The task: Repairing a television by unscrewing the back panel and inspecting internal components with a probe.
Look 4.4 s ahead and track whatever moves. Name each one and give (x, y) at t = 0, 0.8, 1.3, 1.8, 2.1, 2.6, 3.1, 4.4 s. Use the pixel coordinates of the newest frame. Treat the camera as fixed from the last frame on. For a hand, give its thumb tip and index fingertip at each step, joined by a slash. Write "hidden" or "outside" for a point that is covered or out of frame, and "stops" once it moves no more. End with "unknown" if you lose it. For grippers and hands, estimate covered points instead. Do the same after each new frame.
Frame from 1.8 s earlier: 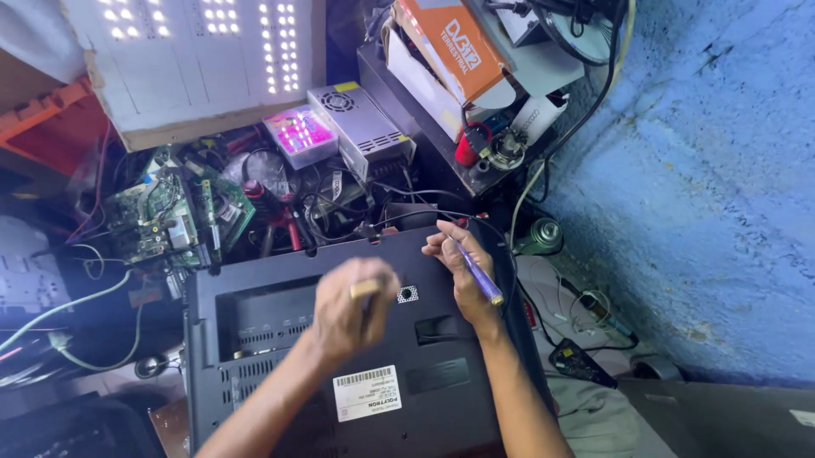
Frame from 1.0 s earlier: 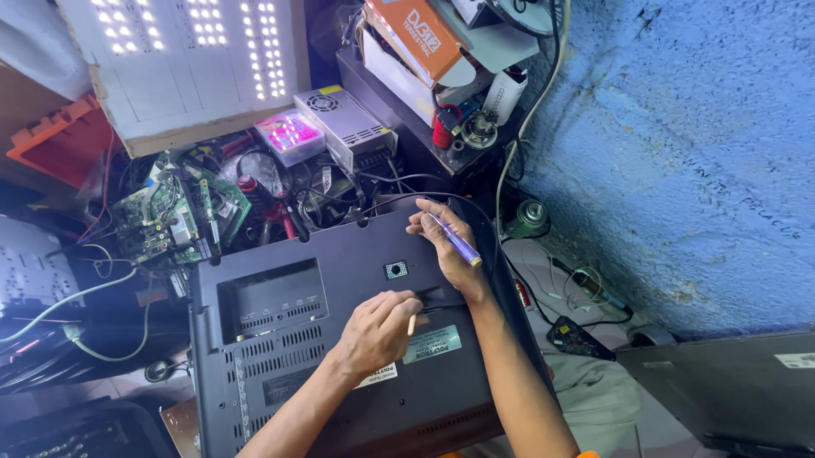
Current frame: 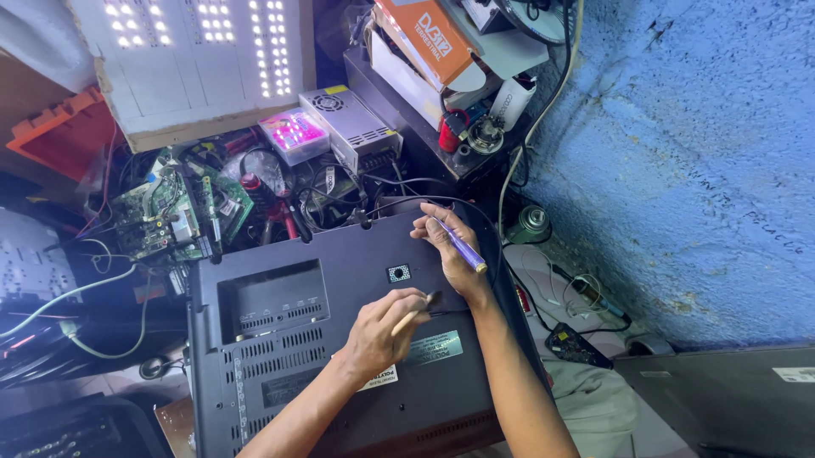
small wooden-handled paintbrush: (414, 314) (417, 313) (426, 282) (399, 267) (389, 263) (385, 274) (428, 310) (402, 280)
purple-handled screwdriver: (460, 244) (459, 244) (458, 244) (461, 253) (452, 258) (451, 258) (446, 261) (443, 259)
left hand: (422, 313)/(423, 303) (426, 317)/(417, 310) (428, 294)/(427, 291) (410, 267)/(421, 269) (395, 263)/(406, 265) (397, 275)/(404, 278) (430, 310)/(430, 302) (414, 283)/(416, 287)
right hand: (431, 221)/(422, 206) (431, 221)/(421, 207) (429, 220)/(422, 207) (428, 236)/(421, 231) (421, 240)/(417, 235) (418, 242)/(417, 236) (415, 248)/(416, 241) (413, 247)/(414, 239)

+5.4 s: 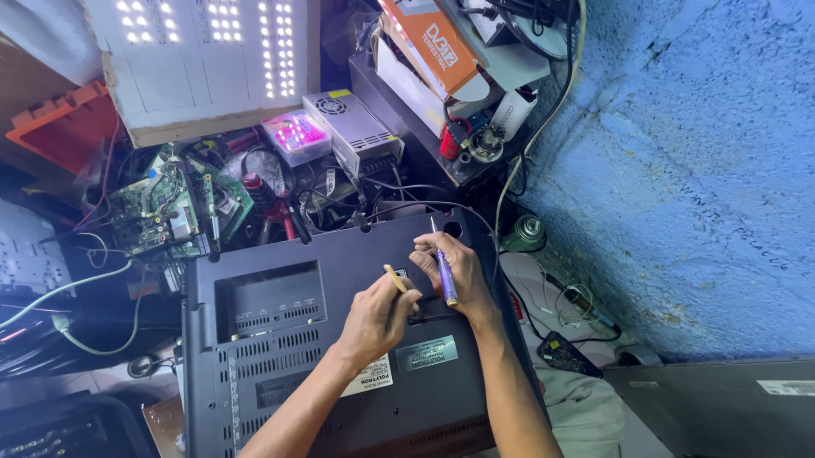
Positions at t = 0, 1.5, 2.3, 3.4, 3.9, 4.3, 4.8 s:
small wooden-handled paintbrush: (404, 290) (388, 287) (392, 294) (319, 299) (357, 276) (402, 257) (380, 254)
left hand: (415, 292)/(415, 294) (400, 288)/(405, 295) (402, 299)/(394, 310) (322, 295)/(332, 297) (367, 273)/(363, 276) (403, 267)/(403, 256) (383, 263)/(399, 255)
right hand: (411, 252)/(414, 243) (423, 243)/(420, 241) stops

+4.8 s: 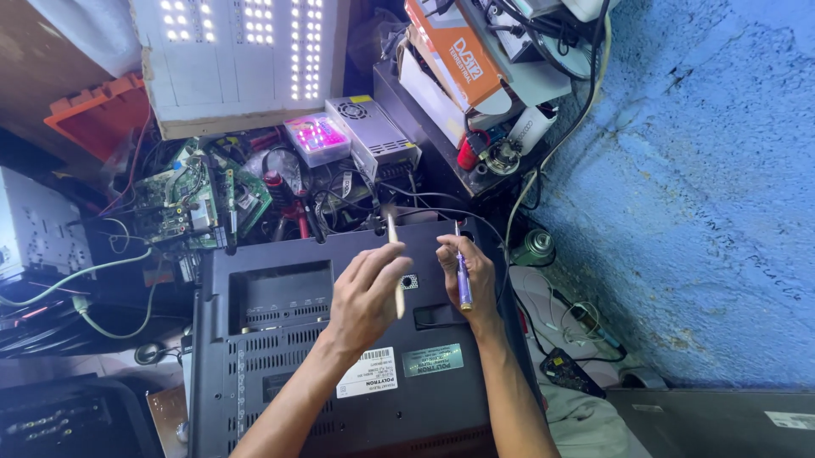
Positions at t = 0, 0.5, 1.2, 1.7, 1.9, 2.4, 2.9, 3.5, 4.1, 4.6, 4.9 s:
small wooden-handled paintbrush: (395, 258) (318, 268) (285, 305) (273, 308) (276, 303) (273, 299) (278, 303) stops
purple-handled screwdriver: (462, 270) (450, 273) (386, 278) stops
left hand: (397, 267)/(414, 261) (330, 260)/(327, 261) (297, 297)/(298, 299) (282, 299)/(282, 297) (281, 297)/(280, 297) (282, 293)/(284, 287) (285, 296)/(288, 299) (293, 296)/(293, 297) (283, 290)/(287, 294) (289, 293)/(294, 295) (285, 292)/(290, 301)
right hand: (436, 248)/(436, 242) (425, 252)/(428, 244) (359, 258)/(360, 252) stops

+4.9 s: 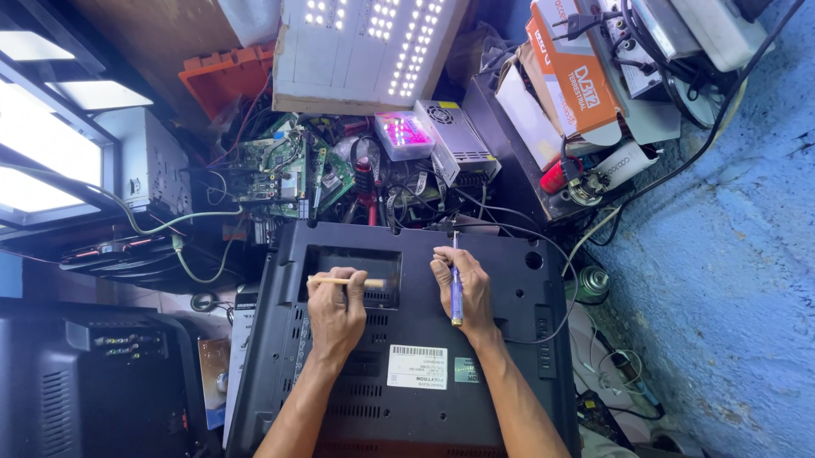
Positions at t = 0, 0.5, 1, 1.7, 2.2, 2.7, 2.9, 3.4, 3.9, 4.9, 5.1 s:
small wooden-handled paintbrush: (353, 281) (348, 280) (350, 279) (362, 264) (369, 249) (360, 245) (359, 251) (358, 252) (320, 248) (338, 256) (328, 252)
left hand: (360, 273)/(361, 282) (357, 269)/(356, 281) (359, 269)/(358, 278) (385, 266)/(370, 269) (388, 253)/(366, 264) (380, 247)/(359, 266) (378, 252)/(363, 263) (377, 252)/(362, 264) (339, 246)/(323, 265) (353, 252)/(343, 269) (344, 254)/(335, 271)

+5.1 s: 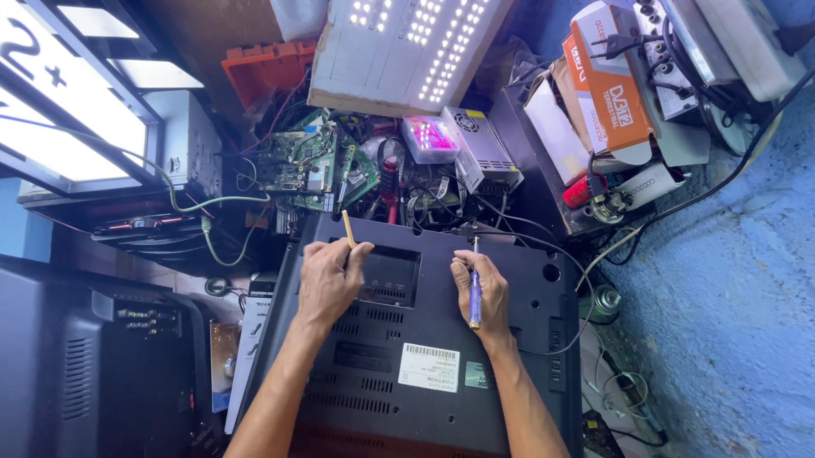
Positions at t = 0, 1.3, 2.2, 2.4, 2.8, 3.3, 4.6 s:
small wooden-handled paintbrush: (353, 246) (348, 256) (347, 263) (359, 264) (354, 273) (327, 282) (336, 281)
left hand: (369, 248)/(357, 264) (364, 250)/(359, 257) (358, 254)/(354, 267) (369, 260)/(372, 264) (365, 264)/(360, 264) (337, 276)/(337, 269) (348, 278)/(347, 274)

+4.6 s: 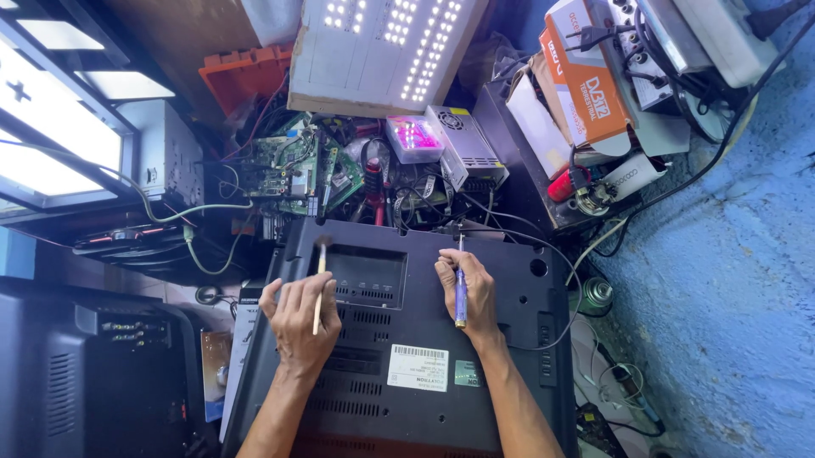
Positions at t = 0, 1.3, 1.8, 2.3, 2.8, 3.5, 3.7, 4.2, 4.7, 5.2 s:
small wooden-handled paintbrush: (320, 285) (320, 289) (366, 293) (362, 286) (363, 280) (362, 286) (352, 279) (371, 256) (361, 246) (366, 257)
left hand: (332, 281)/(331, 277) (331, 283)/(333, 278) (378, 289)/(385, 287) (375, 280)/(382, 277) (375, 283)/(377, 270) (377, 283)/(379, 275) (364, 276)/(366, 283) (387, 252)/(372, 263) (372, 248)/(355, 260) (370, 243)/(367, 256)

